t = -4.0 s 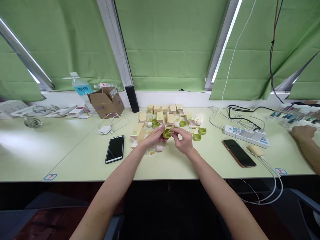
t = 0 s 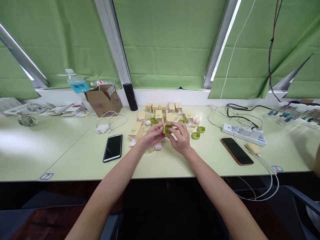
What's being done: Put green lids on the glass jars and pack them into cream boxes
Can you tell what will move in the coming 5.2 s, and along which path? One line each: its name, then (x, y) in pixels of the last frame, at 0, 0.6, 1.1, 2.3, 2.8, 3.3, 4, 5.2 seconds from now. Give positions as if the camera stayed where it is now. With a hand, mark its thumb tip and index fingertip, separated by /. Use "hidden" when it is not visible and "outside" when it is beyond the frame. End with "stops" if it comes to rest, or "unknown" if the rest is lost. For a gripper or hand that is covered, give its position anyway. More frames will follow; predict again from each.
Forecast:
green lid: (168, 129) (168, 129) (167, 128) (163, 124) (167, 125) (168, 126) (164, 124) (164, 127)
small pale pink cylinder: (158, 147) (158, 147) (158, 147) (172, 125) (172, 127) (172, 126) (167, 128) (166, 130)
left hand: (165, 128)/(170, 126) (165, 129)/(169, 126) (164, 127)/(168, 124) (166, 124)/(165, 121) (169, 127)/(169, 122) (172, 133)/(171, 122) (169, 128)/(170, 125) (172, 133)/(173, 128)
right hand: (167, 133)/(166, 130) (168, 133)/(165, 131) (167, 135)/(165, 128) (172, 127)/(172, 123) (170, 127)/(169, 126) (171, 126)/(170, 126) (167, 134)/(167, 124) (169, 134)/(164, 126)

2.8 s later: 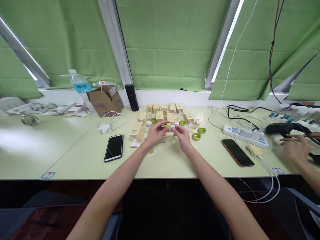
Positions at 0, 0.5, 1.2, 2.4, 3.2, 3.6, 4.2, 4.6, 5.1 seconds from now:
green lid: (168, 125) (169, 126) (165, 125) (165, 128) (161, 121) (154, 117) (153, 117) (158, 119) (163, 123)
small pale pink cylinder: (173, 127) (173, 126) (168, 128) (167, 131) (164, 124) (157, 118) (158, 118) (162, 121) (167, 125)
clear glass jar: (151, 151) (151, 151) (151, 151) (151, 151) (151, 151) (151, 151) (164, 133) (175, 126) (173, 129)
left hand: (170, 128)/(170, 123) (173, 133)/(172, 122) (170, 129)/(171, 126) (173, 133)/(174, 128) (162, 125)/(164, 120) (156, 121)/(156, 115) (156, 121)/(156, 114) (161, 124)/(160, 115) (165, 127)/(165, 118)
right hand: (171, 127)/(170, 127) (172, 126)/(170, 127) (168, 134)/(168, 125) (170, 134)/(165, 127) (173, 131)/(171, 123) (163, 141)/(159, 138) (168, 135)/(167, 135) (178, 128)/(178, 119) (175, 128)/(174, 122)

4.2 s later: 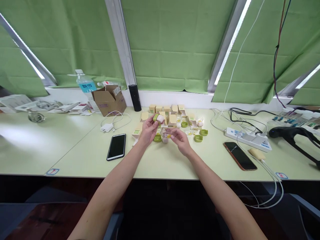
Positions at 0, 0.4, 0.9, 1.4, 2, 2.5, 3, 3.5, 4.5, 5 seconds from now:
green lid: (156, 117) (160, 120) (166, 124) (170, 129) (179, 123) (178, 124) (178, 133) (178, 140) stops
small pale pink cylinder: (161, 119) (165, 122) (170, 126) (173, 132) hidden hidden hidden hidden hidden hidden
clear glass jar: (167, 133) (177, 127) (175, 130) (174, 133) (178, 127) (176, 127) (178, 136) (179, 142) (179, 142) hidden
cream box with green label: (174, 108) (174, 108) (174, 108) (174, 108) (174, 108) (174, 108) (174, 108) (174, 108) (179, 95) (180, 110)
left hand: (159, 122)/(159, 114) (163, 124)/(162, 115) (168, 128)/(168, 119) (172, 135)/(173, 125) (165, 126)/(165, 121) (170, 130)/(170, 122) (163, 125)/(165, 124) (172, 122)/(174, 119) (180, 111)/(178, 104) (162, 133)/(168, 128)
right hand: (170, 136)/(170, 136) (180, 129)/(181, 120) (177, 129)/(176, 124) (176, 130)/(175, 125) (180, 126)/(184, 119) (177, 126)/(179, 123) (178, 136)/(180, 132) (183, 147)/(184, 141) (192, 143)/(194, 138) (168, 127)/(175, 112)

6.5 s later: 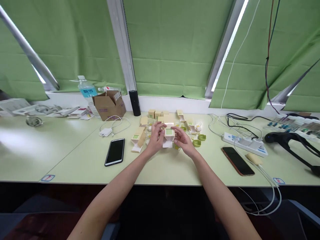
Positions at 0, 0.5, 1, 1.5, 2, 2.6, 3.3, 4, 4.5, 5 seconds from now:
green lid: (177, 145) (177, 145) (177, 145) (177, 145) hidden hidden hidden (177, 142) (178, 143) (188, 136)
clear glass jar: hidden hidden hidden hidden hidden hidden hidden (177, 146) (178, 146) (183, 137)
cream box with green label: (170, 131) (170, 132) (172, 130) (169, 129) (169, 130) (169, 130) (164, 126) (170, 152) stops
left hand: (163, 129)/(166, 127) (168, 138)/(167, 128) (171, 148)/(169, 125) (166, 136)/(166, 125) (165, 134)/(165, 126) (168, 138)/(166, 128) (165, 135)/(159, 122) (164, 154)/(173, 142) (169, 154)/(169, 135) (168, 153)/(170, 149)
right hand: (173, 139)/(171, 129) (171, 138)/(171, 129) (173, 136)/(174, 127) (174, 138)/(172, 128) (171, 140)/(171, 128) (172, 139)/(171, 129) (170, 143)/(166, 135) (177, 147)/(177, 139) (179, 147)/(178, 142) (186, 140)/(186, 130)

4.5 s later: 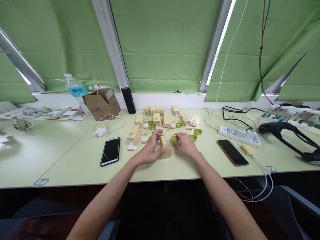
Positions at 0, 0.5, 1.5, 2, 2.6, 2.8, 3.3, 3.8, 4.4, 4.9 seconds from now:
green lid: (174, 139) (182, 131) (167, 146) (167, 149) hidden hidden hidden hidden hidden hidden
clear glass jar: (174, 142) (178, 133) (167, 150) hidden hidden hidden hidden hidden hidden hidden
left hand: (165, 150)/(163, 132) (163, 150)/(165, 145) (160, 149)/(167, 136) (160, 149)/(169, 136) (166, 144)/(164, 139) (166, 144)/(164, 137) (164, 148)/(166, 144) (162, 149)/(164, 150) (161, 151)/(164, 153) (160, 150)/(167, 143)
right hand: (175, 143)/(174, 138) (180, 135)/(180, 126) (170, 147)/(168, 147) (170, 145)/(168, 146) (171, 145)/(170, 135) (171, 145)/(170, 137) (172, 145)/(172, 146) (171, 149)/(172, 152) (173, 150)/(175, 157) (174, 154)/(172, 155)

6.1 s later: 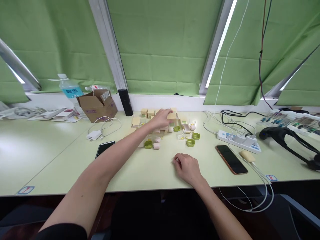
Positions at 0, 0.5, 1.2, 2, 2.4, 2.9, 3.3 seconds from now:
cream box with green label: (171, 117) (167, 110) (165, 115) stops
left hand: (172, 121)/(173, 113) (167, 113)/(168, 107) (154, 122)/(156, 117) (139, 137)/(143, 134) (142, 137)/(146, 135) (149, 148)/(150, 142) (148, 144)/(150, 138)
right hand: (176, 161)/(176, 162) (175, 162)/(175, 163) (175, 161)/(175, 162) (170, 140)/(170, 142) (169, 146)/(168, 146) (170, 146)/(168, 146) (166, 142)/(165, 140)

